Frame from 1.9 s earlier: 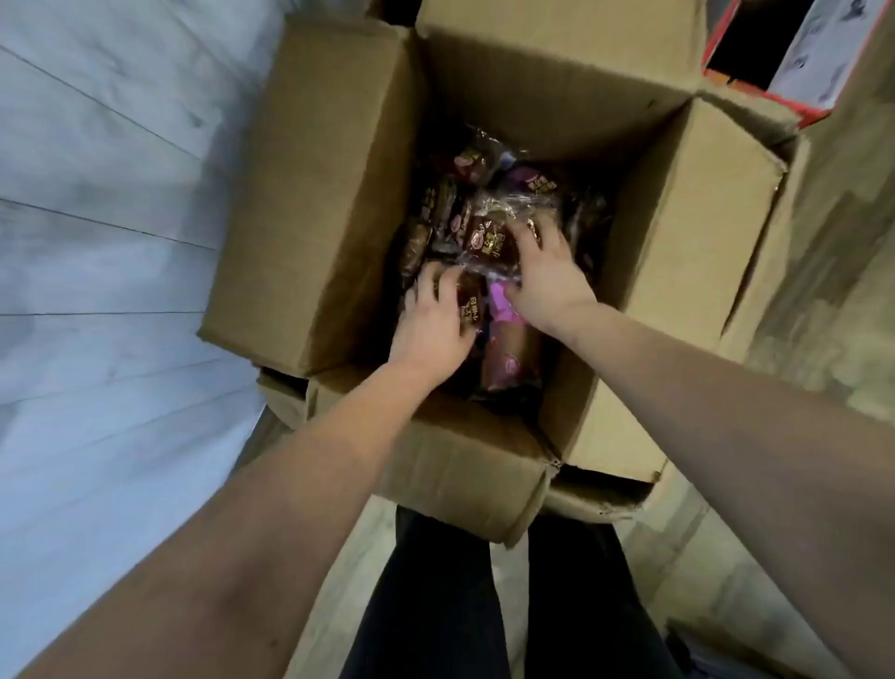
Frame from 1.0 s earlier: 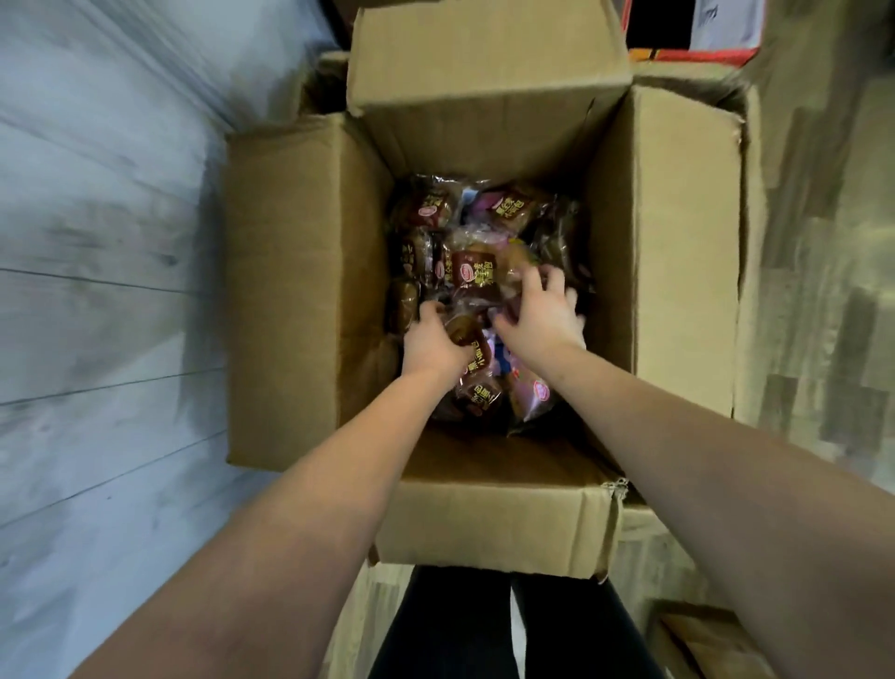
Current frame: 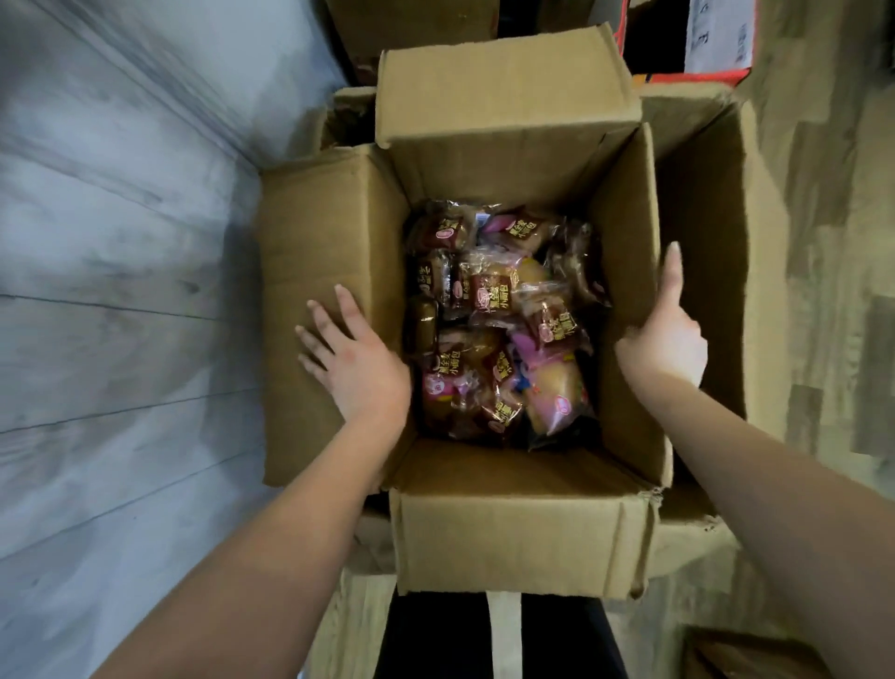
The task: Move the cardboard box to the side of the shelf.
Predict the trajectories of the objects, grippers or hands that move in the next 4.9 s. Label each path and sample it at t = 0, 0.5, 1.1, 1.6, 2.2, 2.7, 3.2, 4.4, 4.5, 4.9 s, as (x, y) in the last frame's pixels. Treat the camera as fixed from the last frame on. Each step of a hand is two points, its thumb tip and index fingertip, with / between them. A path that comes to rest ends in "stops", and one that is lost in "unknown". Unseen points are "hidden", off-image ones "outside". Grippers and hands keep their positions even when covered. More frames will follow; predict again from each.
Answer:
open cardboard box of snacks: (503, 322) (513, 329) (664, 334) outside hidden hidden hidden outside outside outside
bun in dark brown wrapper: (496, 367) (496, 367) (632, 391) outside outside outside outside outside outside outside
bun in dark brown wrapper: (496, 290) (496, 290) (670, 251) outside hidden hidden hidden outside outside outside
bun in dark brown wrapper: (450, 358) (450, 358) (535, 362) (832, 328) outside outside outside outside outside outside
left hand: (383, 352)/(336, 291) (377, 354)/(333, 285) (410, 308)/(350, 141) unknown
right hand: (638, 333)/(685, 245) (665, 339)/(675, 291) outside outside unknown

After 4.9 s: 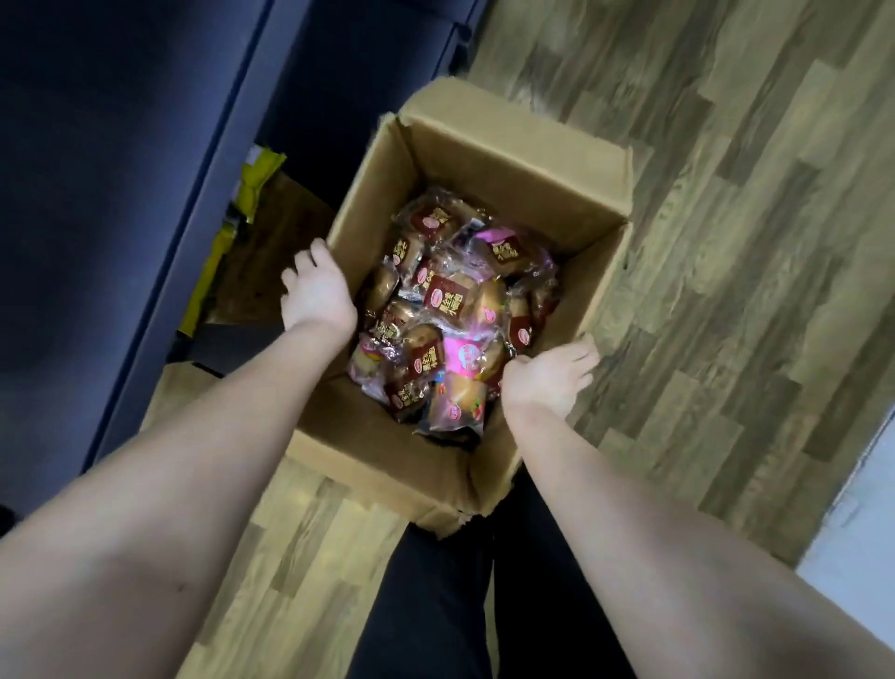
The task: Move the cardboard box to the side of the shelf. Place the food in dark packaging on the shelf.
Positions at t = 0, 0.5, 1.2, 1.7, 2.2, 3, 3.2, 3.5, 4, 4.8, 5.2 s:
open cardboard box of snacks: (454, 311) (416, 322) stops
bun in dark brown wrapper: (422, 354) (421, 348) (421, 348) (421, 348) (425, 345) (202, 319) outside hidden hidden hidden hidden
bun in dark brown wrapper: (453, 298) (443, 298) (443, 298) (443, 298) (448, 293) (217, 220) outside hidden hidden hidden hidden
left hand: (338, 303)/(313, 242) (376, 401)/(365, 357) (433, 378)/(408, 345) (437, 365)/(394, 351) (436, 358)/(395, 320) (233, 359)/(151, 303) outside unknown
right hand: (527, 361)/(584, 336) (427, 359)/(451, 310) (467, 302)/(435, 266) (467, 317)/(417, 282) (483, 317)/(424, 292) (278, 252)/(185, 167) outside unknown

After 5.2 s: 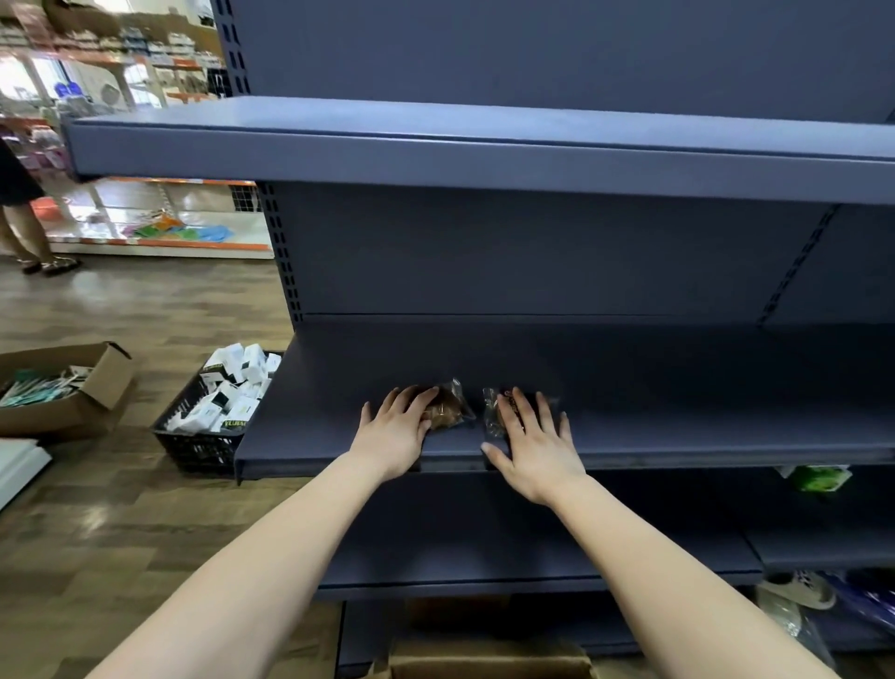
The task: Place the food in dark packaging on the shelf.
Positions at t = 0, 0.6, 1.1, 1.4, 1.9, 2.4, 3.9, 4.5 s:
bun in dark brown wrapper: (443, 407) (418, 410) (376, 414) (376, 410) (438, 426) (425, 392) (331, 307) (306, 308)
bun in dark brown wrapper: (512, 412) (526, 413) (526, 413) (526, 413) (513, 413) (509, 399) (379, 346) (347, 338)
left hand: (427, 416)/(433, 381) (388, 427)/(368, 380) (385, 430)/(371, 380) (381, 430)/(365, 391) (441, 448)/(421, 399) (422, 412)/(404, 370) (322, 322)/(335, 294) (306, 326)/(290, 292)
right hand: (486, 440)/(501, 393) (433, 408)/(445, 365) (398, 449)/(395, 404) (415, 418)/(423, 399) (498, 428)/(520, 387) (502, 414)/(511, 366) (384, 358)/(391, 326) (351, 346)/(357, 315)

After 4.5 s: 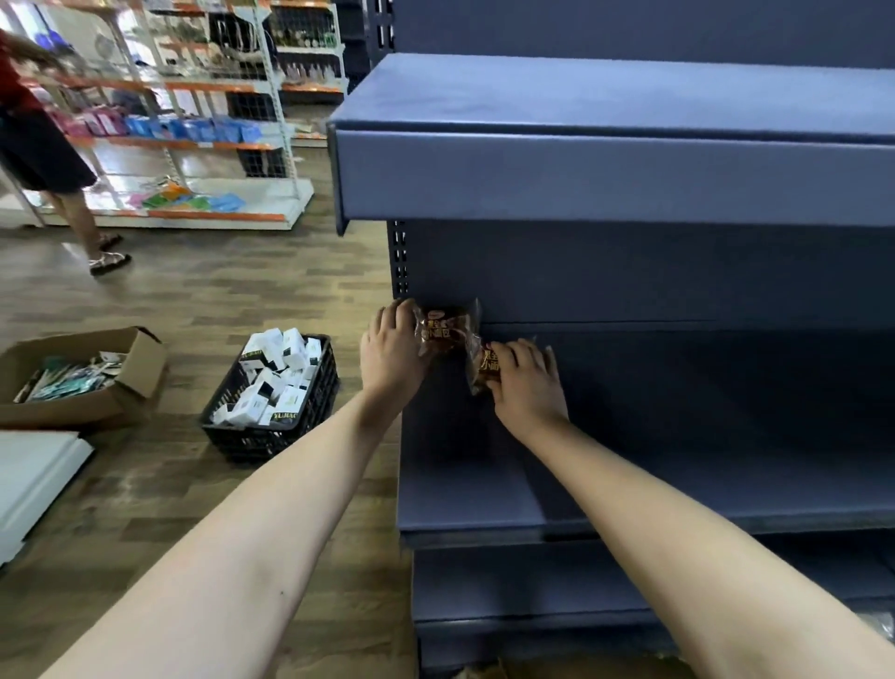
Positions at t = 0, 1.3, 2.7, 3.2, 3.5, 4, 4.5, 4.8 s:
bun in dark brown wrapper: (492, 364) (444, 353) stops
left hand: (431, 346)/(408, 303) (444, 421)/(440, 389) outside outside outside outside outside outside
right hand: (493, 372)/(496, 333) (492, 392)/(502, 341) outside outside outside outside outside outside

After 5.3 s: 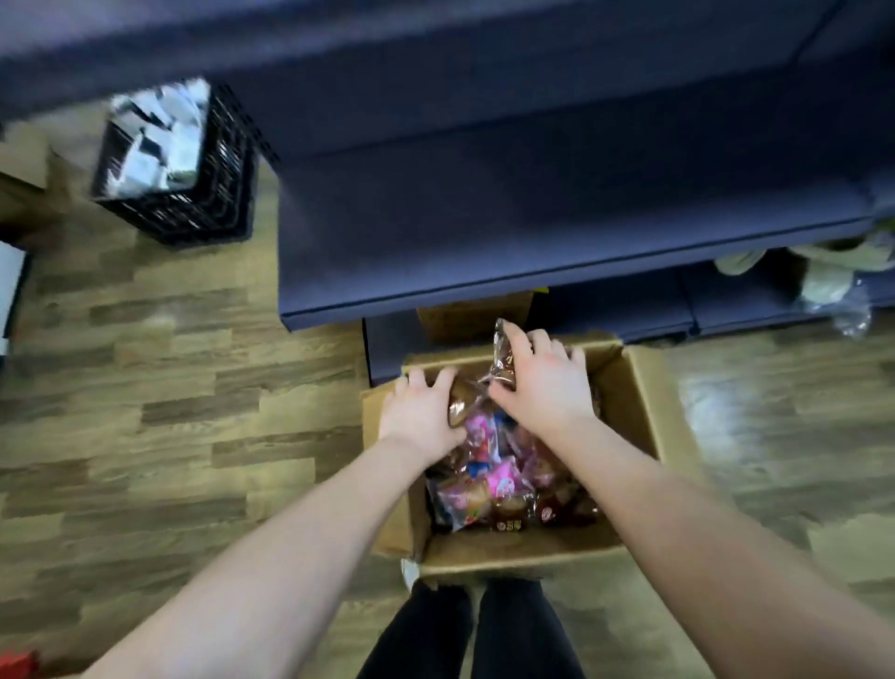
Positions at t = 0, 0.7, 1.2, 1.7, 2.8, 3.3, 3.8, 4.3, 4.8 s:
bun in dark brown wrapper: (460, 399) outside outside outside outside outside outside outside outside
bun in dark brown wrapper: (509, 357) outside outside outside outside outside outside outside outside
left hand: (467, 424)/(452, 363) outside outside outside outside outside outside outside outside
right hand: (488, 373)/(508, 311) outside outside outside outside outside outside outside outside

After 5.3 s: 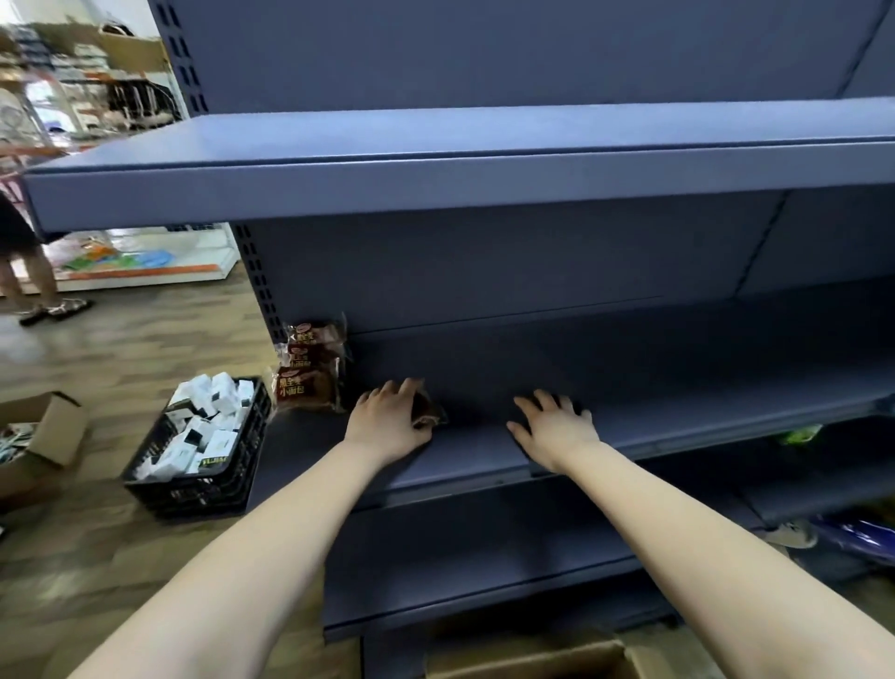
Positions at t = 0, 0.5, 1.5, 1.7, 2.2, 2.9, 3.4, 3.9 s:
bun in dark brown wrapper: (422, 410) (379, 408) (303, 406) stops
left hand: (430, 423)/(420, 376) (373, 442)/(379, 394) (309, 426)/(326, 383) (332, 433)/(338, 394) (340, 428)/(344, 393) (369, 448)/(367, 423) (437, 541)/(420, 499) (500, 657)/(485, 612)
right hand: (510, 420)/(518, 395) (442, 418)/(449, 392) (367, 428)/(366, 408) (367, 428)/(365, 407) (367, 427)/(367, 407) (372, 431)/(374, 412) (465, 487)/(464, 485) (546, 591)/(542, 589)

